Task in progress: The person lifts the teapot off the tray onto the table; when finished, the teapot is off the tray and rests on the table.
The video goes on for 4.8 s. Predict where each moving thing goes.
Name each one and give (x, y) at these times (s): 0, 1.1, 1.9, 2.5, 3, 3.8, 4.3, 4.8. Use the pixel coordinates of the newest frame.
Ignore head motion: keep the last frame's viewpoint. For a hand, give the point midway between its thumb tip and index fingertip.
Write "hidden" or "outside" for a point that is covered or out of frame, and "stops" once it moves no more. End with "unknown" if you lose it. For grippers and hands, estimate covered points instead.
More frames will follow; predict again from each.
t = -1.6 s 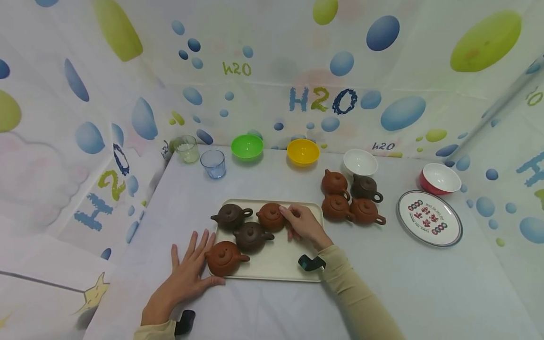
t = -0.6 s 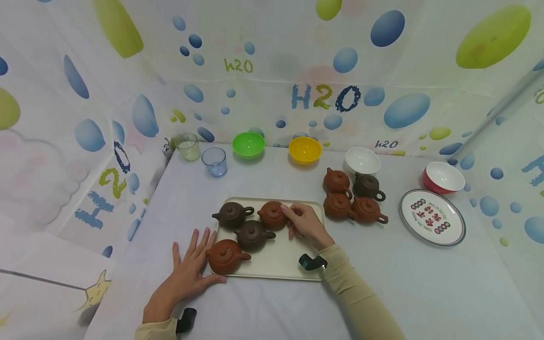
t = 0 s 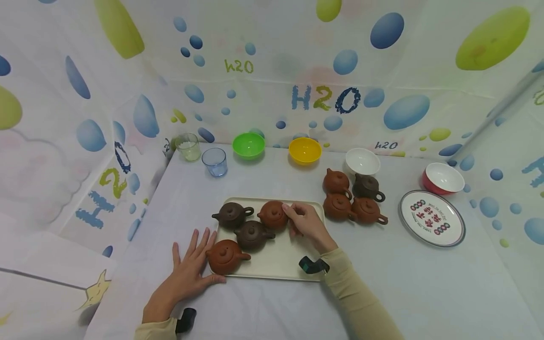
small reddish-brown clay teapot: (273, 214) (333, 235) (341, 233) stops
right hand: (280, 213) (341, 235) (349, 233) (348, 233) (348, 233) (352, 229) (360, 246) (326, 241)

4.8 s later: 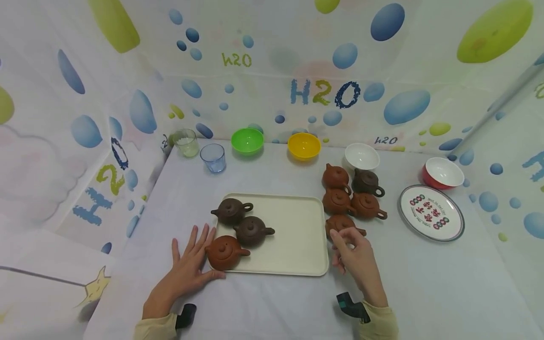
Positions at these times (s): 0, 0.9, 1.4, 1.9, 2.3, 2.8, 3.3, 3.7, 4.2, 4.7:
round dark brown clay teapot: (252, 230) (252, 230) (250, 231) (251, 231) (251, 231) (251, 231) (251, 231) (256, 234) (306, 262) (358, 271)
right hand: (326, 236) (257, 233) (255, 236) (256, 237) (255, 238) (255, 238) (256, 238) (265, 241) (314, 271) (366, 282)

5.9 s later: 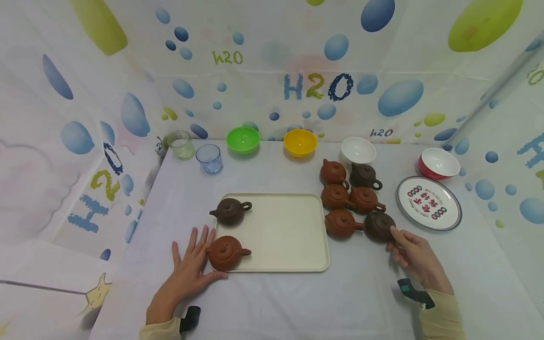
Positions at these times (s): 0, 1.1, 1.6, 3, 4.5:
right hand: (383, 233) (382, 233) (385, 232) (282, 253) (232, 260)

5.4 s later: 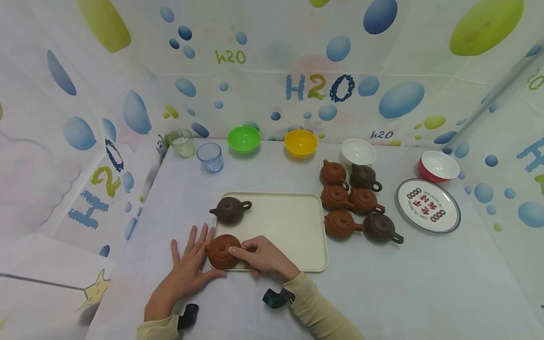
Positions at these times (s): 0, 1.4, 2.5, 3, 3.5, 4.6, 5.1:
large reddish-brown clay teapot: (224, 252) (286, 274) (345, 256) stops
right hand: (231, 258) (300, 280) (354, 267) (353, 267) (352, 267) (369, 284) (325, 289)

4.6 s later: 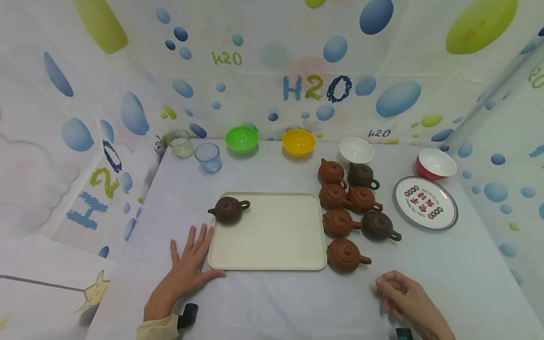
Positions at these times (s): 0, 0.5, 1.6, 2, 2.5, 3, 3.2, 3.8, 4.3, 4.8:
small dark brown clay teapot: (228, 210) (228, 210) (228, 210) (227, 209) (228, 210) (228, 210) (227, 210) (228, 209) (229, 210) (251, 248)
right hand: (367, 282) (324, 287) (232, 210) (233, 210) (233, 210) (233, 211) (233, 211) (234, 210) (237, 214) (263, 250)

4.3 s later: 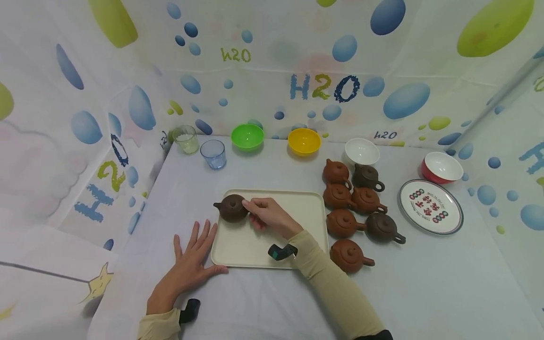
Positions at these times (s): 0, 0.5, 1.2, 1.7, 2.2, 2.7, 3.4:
small dark brown clay teapot: (233, 208) (255, 246) (335, 300) (399, 295) (395, 265) (387, 256) (387, 256)
right hand: (241, 211) (266, 248) (350, 304) (411, 306) (404, 273) (395, 263) (392, 265)

